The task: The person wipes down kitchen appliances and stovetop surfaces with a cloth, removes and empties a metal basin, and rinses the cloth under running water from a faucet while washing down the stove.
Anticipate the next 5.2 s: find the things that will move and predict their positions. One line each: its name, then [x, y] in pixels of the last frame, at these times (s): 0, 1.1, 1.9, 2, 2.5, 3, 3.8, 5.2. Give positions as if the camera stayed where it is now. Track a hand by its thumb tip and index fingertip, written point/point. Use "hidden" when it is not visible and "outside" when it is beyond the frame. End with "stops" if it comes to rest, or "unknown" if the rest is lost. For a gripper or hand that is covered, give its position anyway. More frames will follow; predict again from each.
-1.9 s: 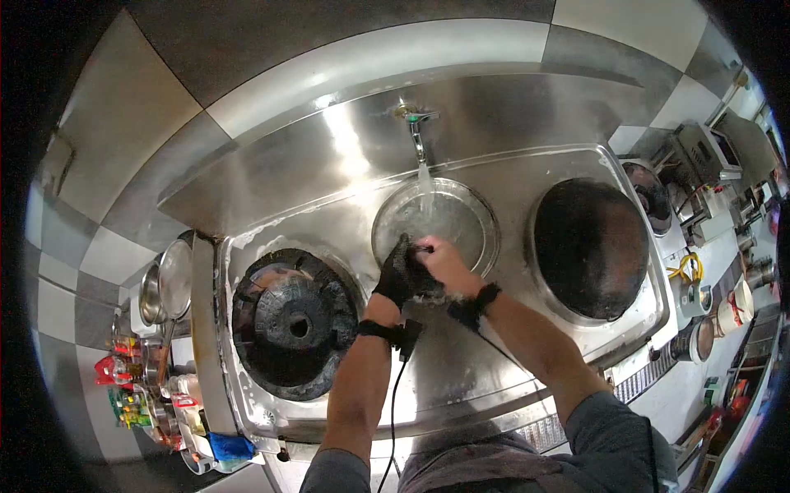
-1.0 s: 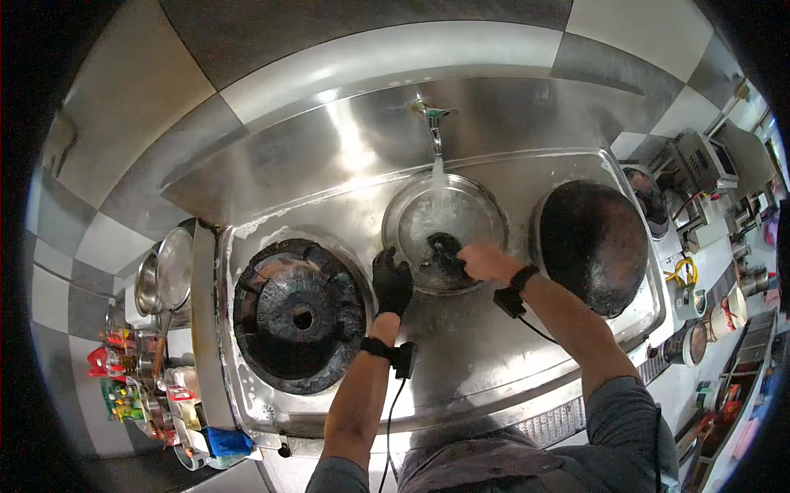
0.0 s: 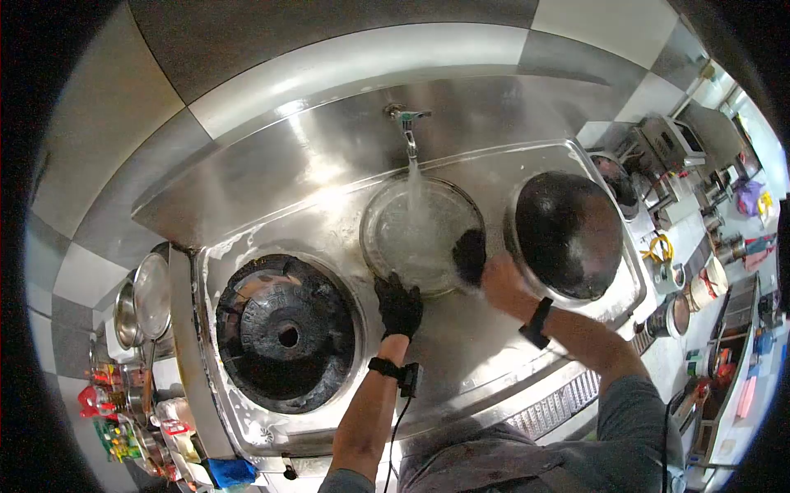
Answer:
dark purple cleaning cloth: [469, 255] [493, 222] [539, 346] [552, 345] [643, 279] [609, 319] [587, 155] [629, 288]
left hand: [415, 289]/[392, 272] [461, 321]/[456, 313] [506, 349]/[508, 329] [502, 337]/[501, 313] [560, 338]/[563, 316] [564, 331]/[562, 318] [555, 314]/[534, 283] [554, 336]/[551, 309]
right hand: [488, 287]/[489, 278] [494, 245]/[493, 227] [549, 337]/[537, 327] [567, 337]/[552, 328] [646, 279]/[640, 269] [618, 317]/[609, 308] [589, 154]/[585, 153] [632, 293]/[631, 278]

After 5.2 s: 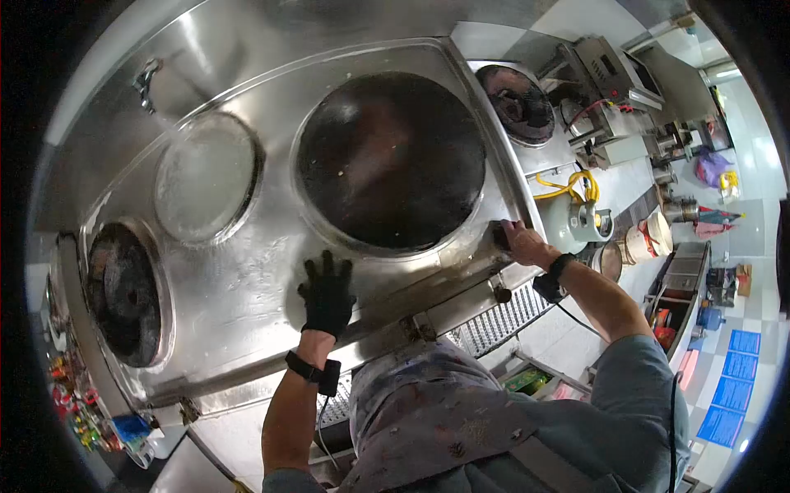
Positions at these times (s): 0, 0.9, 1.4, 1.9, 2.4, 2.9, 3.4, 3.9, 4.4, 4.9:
dark purple cleaning cloth: [501, 234] [218, 347] [295, 116] [429, 66] [310, 71] [296, 98] [221, 283] [220, 181] [292, 75] [193, 137]
left hand: [351, 296]/[346, 260] [201, 353]/[180, 336] [261, 305]/[237, 277] [262, 291]/[226, 257] [260, 289]/[222, 252] [255, 284]/[218, 248] [225, 295]/[202, 265] [207, 325]/[187, 303] [207, 326]/[187, 303] [201, 316]/[181, 290]
right hand: [506, 243]/[507, 221] [227, 343]/[222, 330] [309, 92]/[308, 81] [433, 69]/[435, 63] [315, 77]/[313, 75] [304, 95]/[302, 79] [227, 285]/[226, 271] [233, 170]/[232, 158] [292, 80]/[297, 70] [207, 146]/[200, 141]

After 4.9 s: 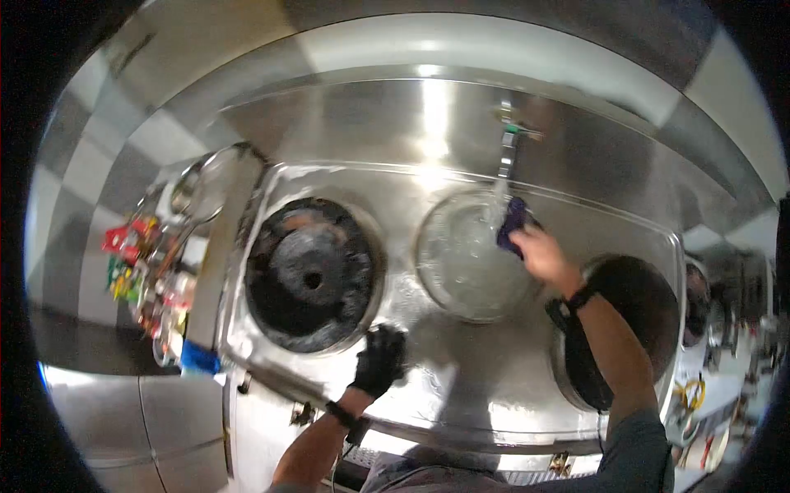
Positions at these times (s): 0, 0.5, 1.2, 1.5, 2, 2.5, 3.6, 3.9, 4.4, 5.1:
dark purple cleaning cloth: [512, 226] [429, 267] [362, 303] [365, 325] [378, 343] [385, 333] [393, 364] [386, 367] [394, 372] [411, 379]
left hand: [403, 366]/[402, 335] [421, 349]/[425, 336] [361, 303]/[377, 299] [372, 331]/[378, 323] [379, 348]/[379, 342] [377, 342]/[383, 331] [377, 350]/[387, 348] [391, 362]/[390, 374] [397, 371]/[396, 380] [410, 364]/[404, 366]
right hand: [523, 247]/[516, 234] [440, 262]/[437, 252] [362, 292]/[368, 259] [354, 354]/[354, 295] [384, 351]/[385, 338] [447, 287]/[455, 273] [395, 203]/[398, 196] [471, 257]/[475, 253] [440, 207]/[447, 200] [462, 266]/[478, 254]

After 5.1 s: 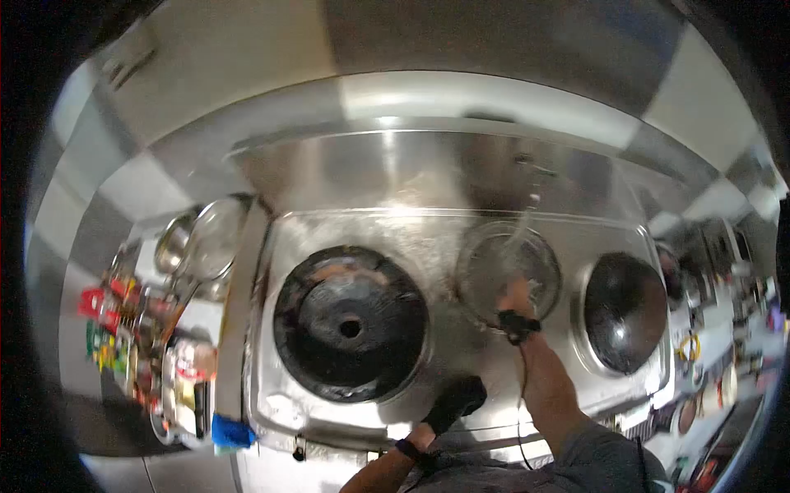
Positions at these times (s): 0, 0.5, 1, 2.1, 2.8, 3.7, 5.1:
dark purple cleaning cloth: [474, 394] [487, 401] [498, 409] [518, 405] [529, 412] [517, 414] [533, 411]
left hand: [469, 381]/[465, 385] [492, 399]/[493, 398] [501, 404]/[505, 397] [518, 398]/[520, 392] [534, 405]/[536, 398] [516, 399]/[517, 397] [543, 412]/[542, 407]
right hand: [499, 286]/[508, 274] [531, 273]/[527, 276] [576, 250]/[572, 249] [586, 249]/[585, 241] [586, 253]/[579, 256] [539, 289]/[533, 282] [533, 396]/[535, 396]

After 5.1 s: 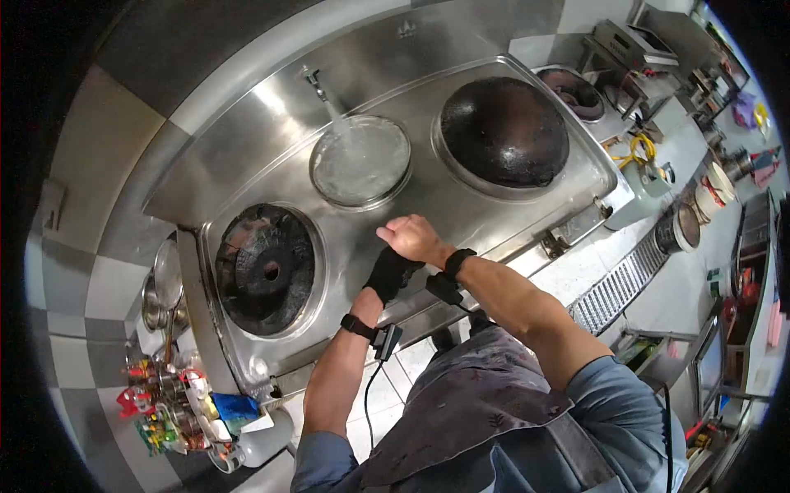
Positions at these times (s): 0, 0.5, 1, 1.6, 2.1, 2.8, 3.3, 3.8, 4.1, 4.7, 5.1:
dark purple cleaning cloth: [402, 251] [433, 227] [519, 172] [549, 66] [542, 81] [614, 212] [575, 231] [489, 279] [364, 356] [235, 414] [263, 406]
left hand: [417, 250]/[418, 246] [432, 232]/[425, 224] [521, 184]/[522, 180] [509, 210]/[504, 211] [520, 198]/[515, 199] [528, 240]/[527, 238] [497, 300]/[493, 295] [452, 364]/[449, 355] [386, 410]/[386, 403] [344, 461]/[347, 455] [332, 462]/[335, 456]
right hand: [380, 235]/[394, 236] [412, 204]/[422, 210] [524, 183]/[510, 165] [544, 57]/[541, 51] [549, 88]/[542, 80] [617, 225]/[614, 208] [582, 241]/[573, 226] [507, 303]/[490, 291] [392, 374]/[373, 372] [228, 409]/[220, 409] [272, 401]/[267, 401]

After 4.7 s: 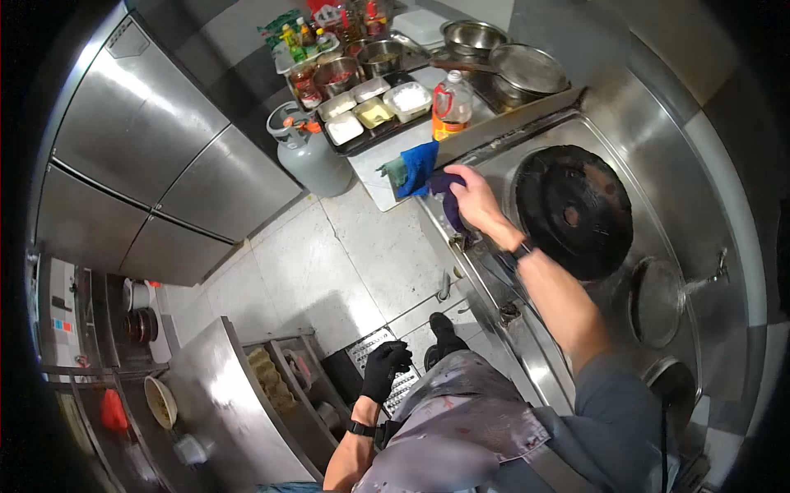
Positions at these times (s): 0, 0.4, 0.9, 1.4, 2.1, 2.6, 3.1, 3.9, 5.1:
dark purple cleaning cloth: [448, 197] [436, 217] [452, 166] [498, 139] [496, 141] [476, 194] [476, 175] [527, 236] [598, 339]
left hand: [401, 348]/[406, 347] [388, 328]/[393, 327] [393, 321]/[399, 321] [393, 313]/[397, 314] [398, 314]/[403, 315] [394, 320]/[400, 319] [386, 332]/[391, 330] [412, 312]/[416, 313] [579, 348]/[583, 346]
right hand: [456, 188]/[449, 171] [450, 235]/[442, 223] [453, 165]/[452, 156] [506, 125]/[509, 124] [487, 146]/[493, 138] [490, 186]/[481, 183] [478, 177]/[473, 171] [522, 231]/[521, 231] [605, 363]/[607, 327]

